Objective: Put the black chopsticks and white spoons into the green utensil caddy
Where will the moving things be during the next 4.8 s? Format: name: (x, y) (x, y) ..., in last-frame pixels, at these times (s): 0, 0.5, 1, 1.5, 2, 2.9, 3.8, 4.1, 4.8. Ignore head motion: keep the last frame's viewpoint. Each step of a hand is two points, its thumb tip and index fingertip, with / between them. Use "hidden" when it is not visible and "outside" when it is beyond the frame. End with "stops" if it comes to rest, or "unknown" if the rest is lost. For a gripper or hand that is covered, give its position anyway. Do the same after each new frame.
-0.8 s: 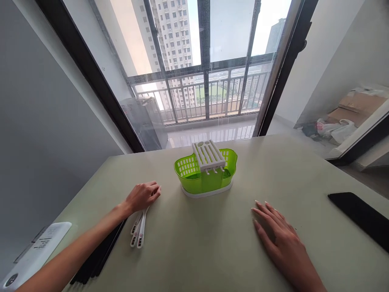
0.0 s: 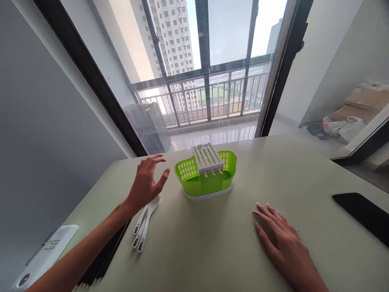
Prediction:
green utensil caddy: (207, 173) (207, 171) (184, 166) (155, 166) (147, 167) stops
left hand: (169, 170)/(167, 163) (224, 172)/(220, 146) (191, 160)/(192, 146) (152, 159)/(151, 148) (178, 189)/(185, 177) (182, 246)/(189, 223) (182, 241)/(188, 220) (186, 235)/(193, 214) (189, 234)/(195, 213)

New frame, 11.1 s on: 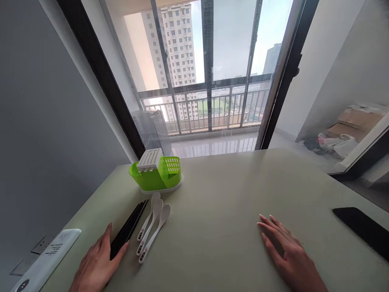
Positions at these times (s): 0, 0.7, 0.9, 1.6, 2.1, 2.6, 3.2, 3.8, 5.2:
bunch of black chopsticks: (123, 235) (123, 235) (124, 236) (128, 232) (128, 229) (128, 227) (125, 222) (126, 221) (129, 230)
left hand: (123, 238)/(109, 226) (123, 237)/(113, 224) (123, 238)/(117, 225) (124, 237)/(123, 229) (121, 238)/(125, 235) (119, 237)/(124, 233) (116, 233)/(122, 229) (119, 231)/(123, 221) (136, 223)/(140, 227)

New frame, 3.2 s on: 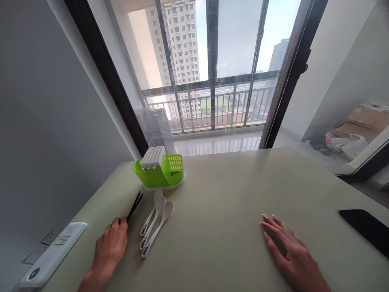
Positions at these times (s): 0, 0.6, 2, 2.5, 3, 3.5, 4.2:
bunch of black chopsticks: (129, 217) (130, 216) (132, 225) (187, 226) (207, 220) (211, 218) (206, 236)
left hand: (120, 227)/(126, 224) (123, 225)/(127, 216) (140, 218)/(143, 223) (191, 226)/(195, 222) (205, 227)/(203, 210) (203, 230)/(203, 210) (204, 233)/(199, 213)

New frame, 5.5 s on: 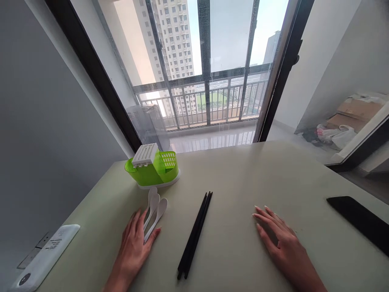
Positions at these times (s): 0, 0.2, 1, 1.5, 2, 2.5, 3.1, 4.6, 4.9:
bunch of white spoons: (151, 217) (151, 217) (153, 216) (157, 214) (158, 214) (159, 212) (161, 206) (234, 205) (236, 210)
left hand: (154, 227)/(147, 211) (154, 226)/(147, 210) (155, 220)/(150, 210) (156, 220)/(155, 215) (157, 220)/(155, 212) (156, 219)/(157, 214) (161, 216)/(158, 222) (232, 212)/(228, 219) (235, 216)/(232, 222)
right hand: (259, 229)/(253, 217) (259, 229)/(253, 217) (259, 229)/(253, 216) (260, 228)/(253, 217) (259, 228)/(253, 216) (260, 228)/(253, 217) (260, 221)/(252, 211) (234, 191)/(230, 185) (235, 194)/(230, 191)

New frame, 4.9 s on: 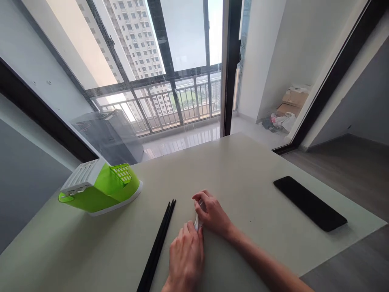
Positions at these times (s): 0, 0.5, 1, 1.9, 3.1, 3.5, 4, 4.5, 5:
green utensil caddy: (101, 188) (101, 188) (101, 188) (121, 184) (181, 172) stops
bunch of white spoons: (198, 221) (201, 230) (198, 241) (200, 239) stops
left hand: (198, 227)/(197, 234) (205, 237)/(198, 239) (146, 200)/(135, 190) (118, 184)/(112, 171) (143, 193)/(142, 197) (141, 205)/(142, 213) (142, 208)/(142, 217) (144, 209)/(143, 219) (134, 206)/(135, 212)
right hand: (197, 203)/(192, 201) (197, 205)/(191, 205) (197, 205)/(192, 204) (207, 194)/(204, 193) (212, 190)/(210, 191) (213, 192)/(211, 191) (213, 195)/(211, 194) (214, 197)/(212, 198) (214, 197)/(212, 199)

